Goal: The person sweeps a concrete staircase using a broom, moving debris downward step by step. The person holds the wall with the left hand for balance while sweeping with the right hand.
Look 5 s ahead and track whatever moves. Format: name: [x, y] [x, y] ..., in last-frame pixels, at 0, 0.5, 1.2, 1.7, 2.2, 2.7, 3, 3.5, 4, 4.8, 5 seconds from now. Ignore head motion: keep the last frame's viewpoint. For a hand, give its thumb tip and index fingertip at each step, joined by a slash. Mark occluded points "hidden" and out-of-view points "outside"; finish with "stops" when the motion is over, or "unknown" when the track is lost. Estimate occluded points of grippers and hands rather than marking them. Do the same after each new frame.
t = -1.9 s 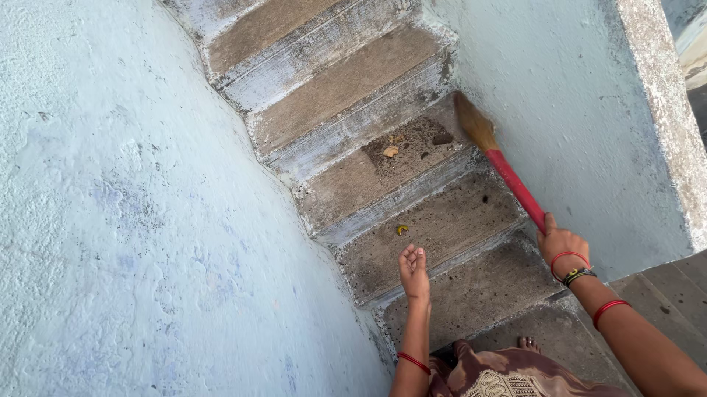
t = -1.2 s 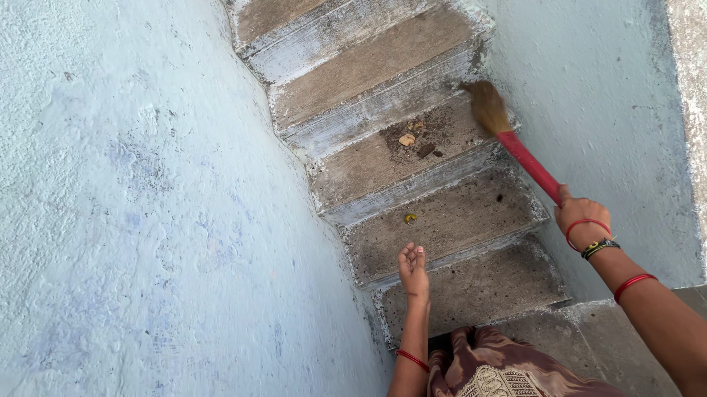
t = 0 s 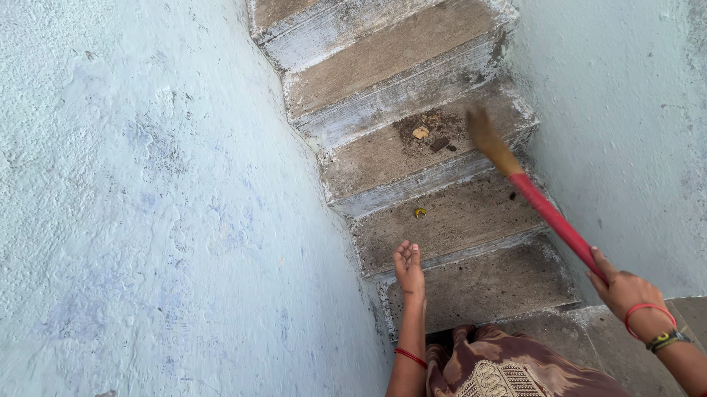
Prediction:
grass broom with red handle: [532, 195] [542, 186] [503, 183] [549, 149] [541, 154] [527, 190] [516, 212] [537, 188] [503, 170] [511, 170] [555, 153]
dark brown debris chunk: [439, 144] [439, 144] [439, 144] [439, 144] [439, 144] [439, 144] [439, 144] [399, 214] stops
left hand: [413, 246]/[408, 241] [416, 247]/[411, 243] [418, 246]/[413, 241] [413, 248]/[408, 244] [411, 248]/[406, 244] [412, 247]/[408, 243] [419, 247]/[413, 242] [422, 249]/[416, 244] [427, 250]/[421, 245] stops
right hand: [588, 275]/[593, 247] [581, 263]/[590, 237] [542, 248]/[541, 218] [577, 224]/[587, 193] [578, 237]/[585, 206] [603, 291]/[603, 256] [595, 288]/[587, 257] [587, 262]/[591, 230] [549, 237]/[554, 208] [571, 246]/[571, 214] [581, 242]/[591, 208]

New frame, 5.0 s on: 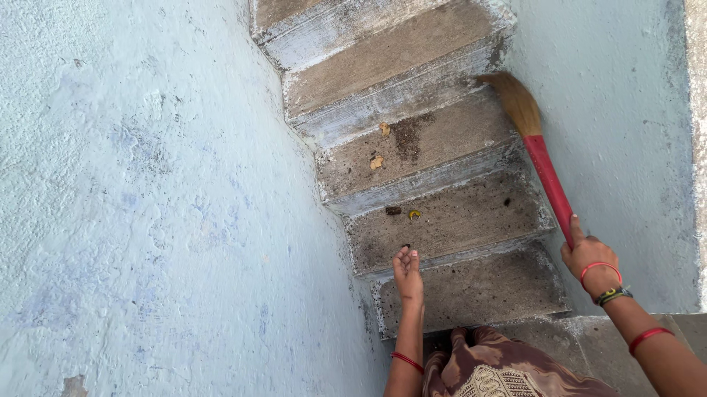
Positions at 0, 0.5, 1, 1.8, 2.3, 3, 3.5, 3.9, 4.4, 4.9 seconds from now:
grass broom with red handle: [541, 160] [525, 175] [463, 188] [565, 188] [537, 189] [502, 173] [550, 199] [617, 123] [591, 137] [535, 182]
curled orange dry leaf: [384, 129] [384, 129] [394, 132] [377, 156] stops
left hand: [413, 252]/[408, 247] [423, 255]/[417, 251] [427, 261]/[421, 257] [442, 267]/[434, 263] [440, 266]/[433, 263] [403, 274]/[397, 269] [392, 270]/[387, 265] [402, 265]/[398, 260] [400, 267]/[397, 263] [393, 277]/[387, 271]
right hand: [562, 248]/[573, 216] [574, 269]/[583, 234] [516, 249]/[512, 213] [590, 265]/[601, 226] [568, 249]/[572, 212] [562, 268]/[565, 230] [563, 264]/[580, 246] [598, 248]/[636, 229] [585, 251]/[614, 225] [544, 239]/[561, 218]

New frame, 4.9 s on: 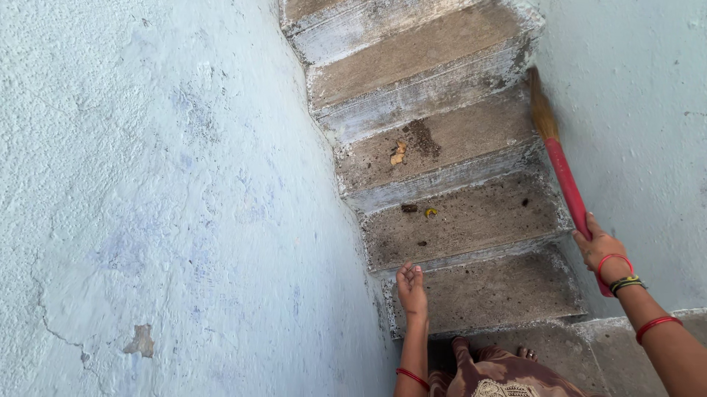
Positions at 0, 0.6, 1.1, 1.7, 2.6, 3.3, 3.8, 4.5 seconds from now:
grass broom with red handle: [566, 179] [583, 182] [484, 219] [393, 221] [381, 221] [419, 220] [395, 226] [405, 222]
left hand: [416, 267]/[409, 262] [414, 275]/[408, 270] [403, 278]/[397, 274] [380, 288]/[375, 285] [376, 286]/[370, 282] [371, 285]/[368, 281] [380, 278]/[376, 274] [378, 281]/[373, 277]
right hand: [573, 235]/[589, 216] [585, 245]/[603, 225] [519, 289]/[530, 265] [416, 254]/[421, 261] [399, 255]/[404, 258] [436, 254]/[439, 257] [421, 265]/[428, 253] [409, 260]/[414, 250]

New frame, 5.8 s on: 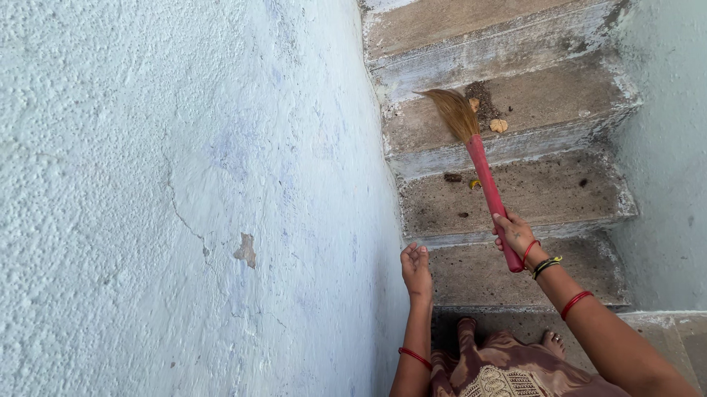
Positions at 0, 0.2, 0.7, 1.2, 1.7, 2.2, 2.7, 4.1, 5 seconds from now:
grass broom with red handle: [486, 180] [501, 187] [447, 219] [443, 207] [426, 194] [478, 195] [497, 220] [502, 211] [550, 176]
curled orange dry leaf: [474, 105] [503, 110] [515, 125] stops
left hand: [423, 248]/[417, 244] [420, 249]/[414, 245] [422, 246]/[416, 242] [422, 247]/[416, 242] [420, 250]/[414, 246] [421, 250]/[414, 245] [424, 249]/[418, 245] [453, 234]/[446, 230] [480, 233]/[469, 230]
right hand: [494, 215]/[493, 213] [507, 230]/[507, 223] [467, 263]/[471, 250] [463, 259]/[464, 247] [446, 229]/[449, 217] [472, 245]/[481, 230] [509, 267]/[511, 256] [530, 255]/[529, 244] [620, 247]/[614, 214]

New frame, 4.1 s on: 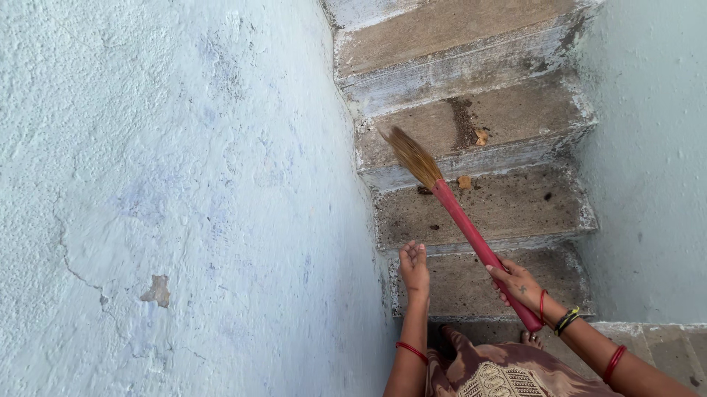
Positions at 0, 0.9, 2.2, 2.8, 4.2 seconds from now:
grass broom with red handle: [464, 224] [511, 189] [548, 126] [614, 132] [570, 171]
left hand: [421, 246]/[414, 242] [446, 245]/[437, 242] [452, 253]/[443, 250] [447, 255]/[439, 252] [429, 256]/[421, 251]
right hand: [489, 267]/[491, 256] [576, 259]/[571, 226] [631, 156]/[606, 138] [656, 195]/[670, 167] [603, 257]/[616, 223]

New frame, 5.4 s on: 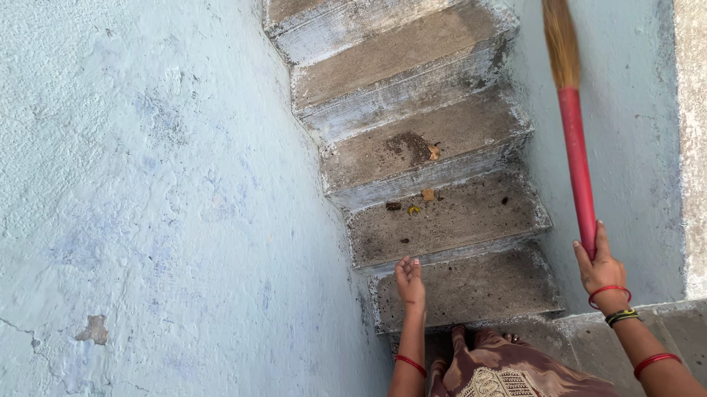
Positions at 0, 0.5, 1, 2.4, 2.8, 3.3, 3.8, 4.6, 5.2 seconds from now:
grass broom with red handle: [574, 132] [548, 126] [511, 86] [534, 180] [455, 187] [555, 192] [488, 221] [413, 213] [454, 200]
curled orange dry leaf: [434, 152] [434, 152] [434, 152] [434, 152] [420, 162] [420, 161] [418, 178] [517, 200] [517, 200]
left hand: [415, 261]/[410, 258] [421, 264]/[414, 260] [422, 263]/[415, 261] [416, 264]/[410, 260] [416, 266]/[410, 262] [407, 272]/[402, 268] [404, 273]/[399, 268] [392, 284]/[387, 278] [389, 281]/[385, 277]
right hand: [576, 244]/[603, 220] [568, 206]/[586, 179] [547, 149]/[551, 118] [556, 255]/[569, 225] [490, 244]/[491, 213] [573, 271]/[586, 244] [532, 310]/[540, 275] [453, 285]/[459, 254] [488, 255]/[491, 224]

